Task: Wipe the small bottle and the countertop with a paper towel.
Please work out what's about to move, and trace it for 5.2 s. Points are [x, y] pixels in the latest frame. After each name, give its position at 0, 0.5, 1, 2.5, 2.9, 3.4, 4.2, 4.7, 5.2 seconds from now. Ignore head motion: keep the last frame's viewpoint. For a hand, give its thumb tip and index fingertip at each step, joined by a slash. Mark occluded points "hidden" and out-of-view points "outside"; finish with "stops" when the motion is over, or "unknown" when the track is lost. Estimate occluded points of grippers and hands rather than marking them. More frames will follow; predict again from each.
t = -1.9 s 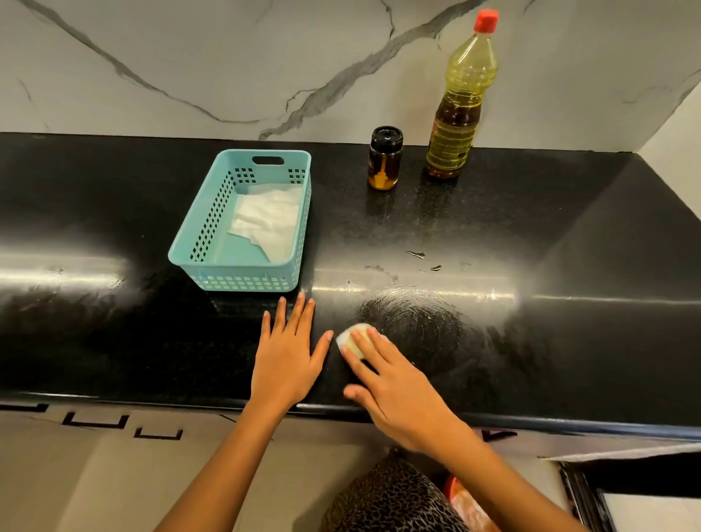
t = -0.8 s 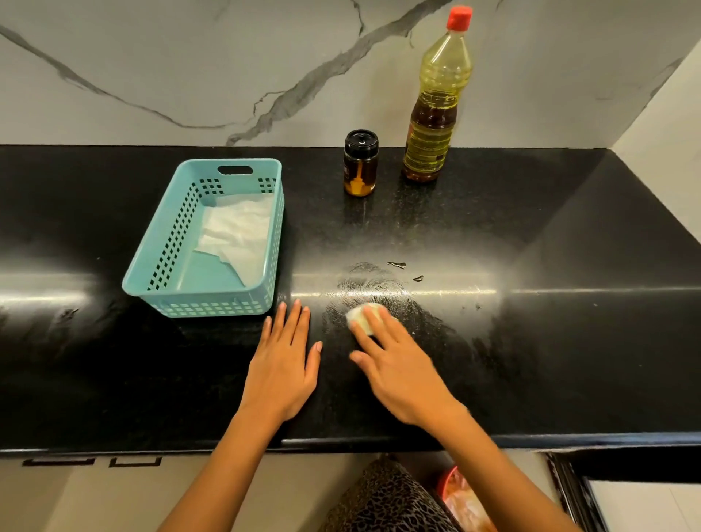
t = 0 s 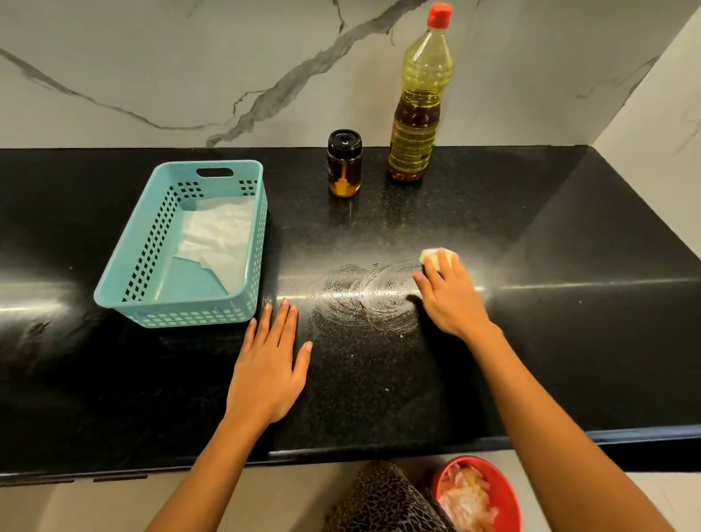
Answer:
folded white paper towel: [437, 259] [425, 299] [339, 274] [469, 236] [497, 261] [443, 285] [541, 290] [590, 352] [591, 397]
right hand: [414, 273]/[417, 260] [416, 324]/[417, 292] [348, 305]/[343, 289] [460, 253]/[457, 237] [490, 285]/[485, 262] [456, 313]/[444, 279] [523, 311]/[522, 285] [579, 374]/[580, 343] [561, 417]/[571, 377]

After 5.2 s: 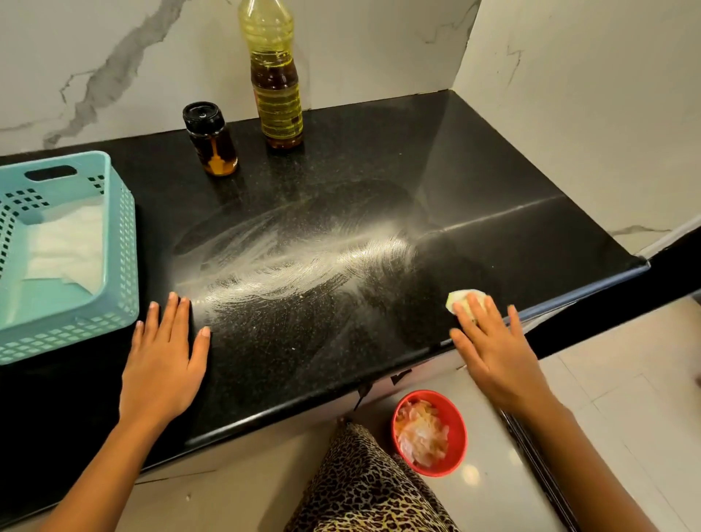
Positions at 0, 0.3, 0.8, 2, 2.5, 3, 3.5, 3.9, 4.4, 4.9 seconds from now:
folded white paper towel: [466, 303] [357, 340] [318, 312] [279, 250] [301, 198] [261, 201] [213, 209] [186, 341] [163, 309] [163, 355]
left hand: [204, 329]/[181, 297] [204, 328]/[180, 296] [203, 328]/[180, 296] [204, 326]/[179, 295] [203, 326]/[180, 293] [203, 325]/[176, 291] [199, 339]/[176, 306] [181, 399]/[166, 365] [176, 422]/[163, 388] [178, 433]/[161, 394]
right hand: [444, 326]/[452, 292] [343, 408]/[350, 343] [304, 381]/[313, 322] [266, 300]/[273, 259] [283, 227]/[285, 212] [248, 222]/[248, 219] [212, 226]/[210, 215] [205, 376]/[179, 349] [181, 336]/[163, 311] [181, 391]/[156, 365]

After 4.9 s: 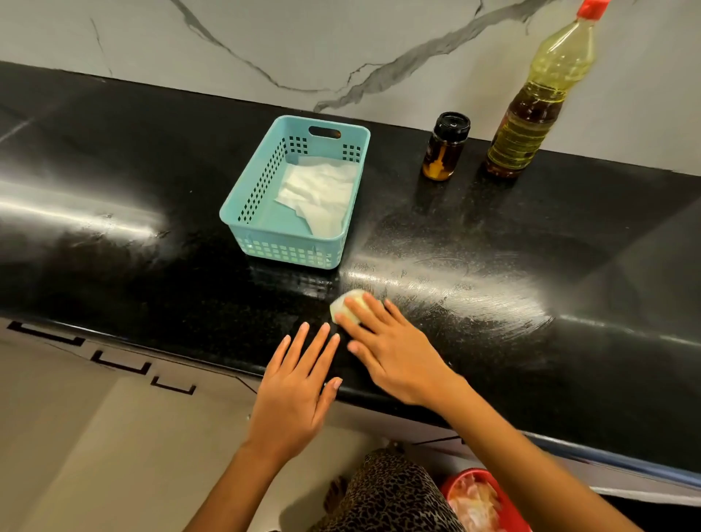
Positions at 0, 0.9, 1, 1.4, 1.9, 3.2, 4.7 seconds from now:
folded white paper towel: [349, 306] [354, 314] [366, 283] [397, 348] [351, 360] [336, 296] outside
left hand: [335, 374]/[332, 335] [331, 391]/[329, 349] [325, 404]/[323, 360] [307, 355]/[295, 316] [311, 362]/[300, 320] [307, 363]/[297, 314] [606, 450]/[612, 395]
right hand: [351, 343]/[338, 311] [360, 338]/[350, 303] [361, 308]/[360, 276] [396, 386]/[391, 348] [351, 404]/[358, 362] [325, 320]/[333, 285] outside

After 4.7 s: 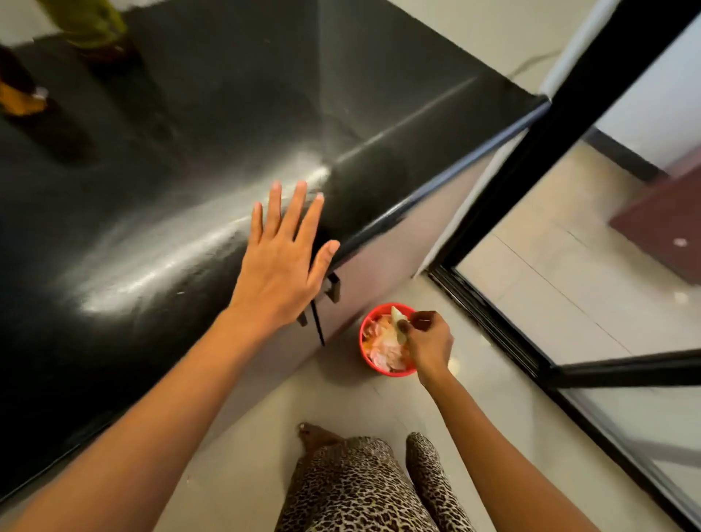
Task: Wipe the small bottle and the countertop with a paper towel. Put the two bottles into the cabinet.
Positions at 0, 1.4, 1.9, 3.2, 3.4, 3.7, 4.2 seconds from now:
folded white paper towel: [399, 322] [392, 388] hidden hidden hidden hidden hidden
small amber bottle with black cap: [16, 88] [16, 88] [16, 88] outside outside outside [4, 165]
tall oil bottle with red cap: [88, 22] [88, 22] [88, 22] outside outside outside [112, 3]
left hand: [339, 242]/[320, 195] [217, 255]/[156, 173] outside [18, 57]/outside [24, 63]/outside [29, 80]/outside [71, 163]/outside
right hand: [401, 320]/[410, 319] [399, 250]/[389, 252] [166, 89]/[154, 94] outside outside outside [77, 75]/outside

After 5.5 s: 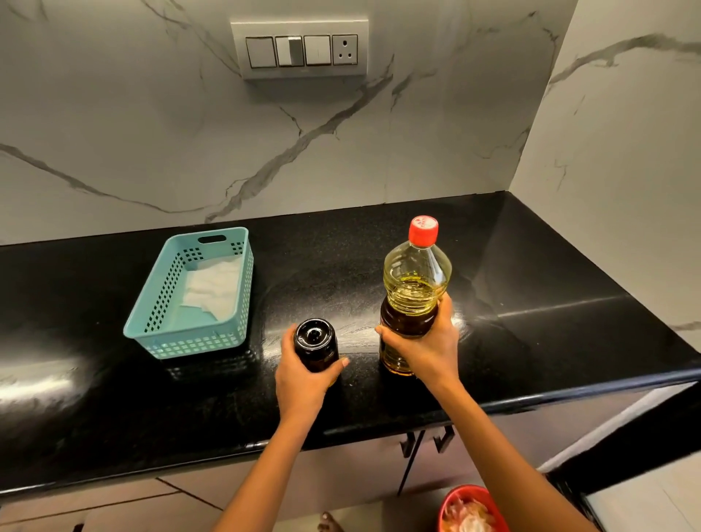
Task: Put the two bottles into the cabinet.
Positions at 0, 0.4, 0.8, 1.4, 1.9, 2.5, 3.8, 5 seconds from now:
small amber bottle with black cap: [317, 351] [317, 370] stops
tall oil bottle with red cap: [412, 299] [459, 259] stops
left hand: [349, 358]/[298, 323] [350, 284]/[287, 219] outside outside outside unknown
right hand: [376, 331]/[425, 285] [397, 278]/[481, 204] outside outside outside unknown

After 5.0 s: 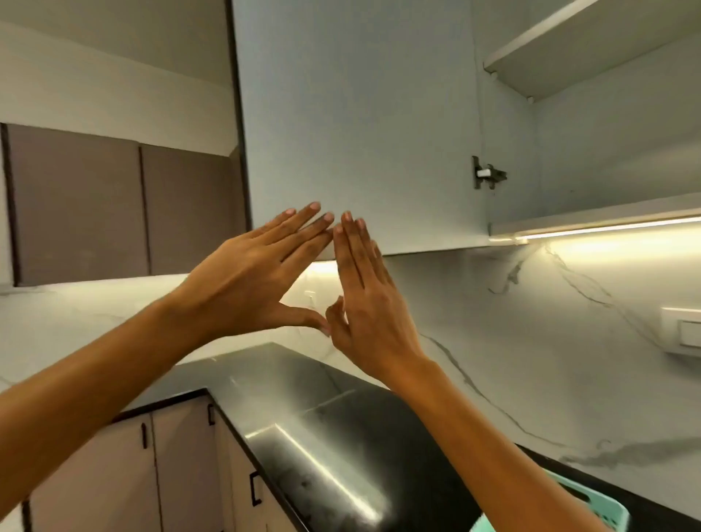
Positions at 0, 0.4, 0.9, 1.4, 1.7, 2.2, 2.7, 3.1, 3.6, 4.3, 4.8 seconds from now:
small amber bottle with black cap: hidden outside outside outside outside outside [637, 132] [625, 160] [625, 170] stops
left hand: [331, 318]/[324, 226] outside/[581, 412] outside outside outside outside/[689, 308] [671, 111]/[615, 128] [653, 145]/[609, 159] [656, 153]/[610, 172] [664, 210]/[653, 162] [665, 219]/[646, 162]
right hand: [328, 282]/[344, 228] [659, 528]/[680, 430] outside outside outside outside outside outside outside outside unknown

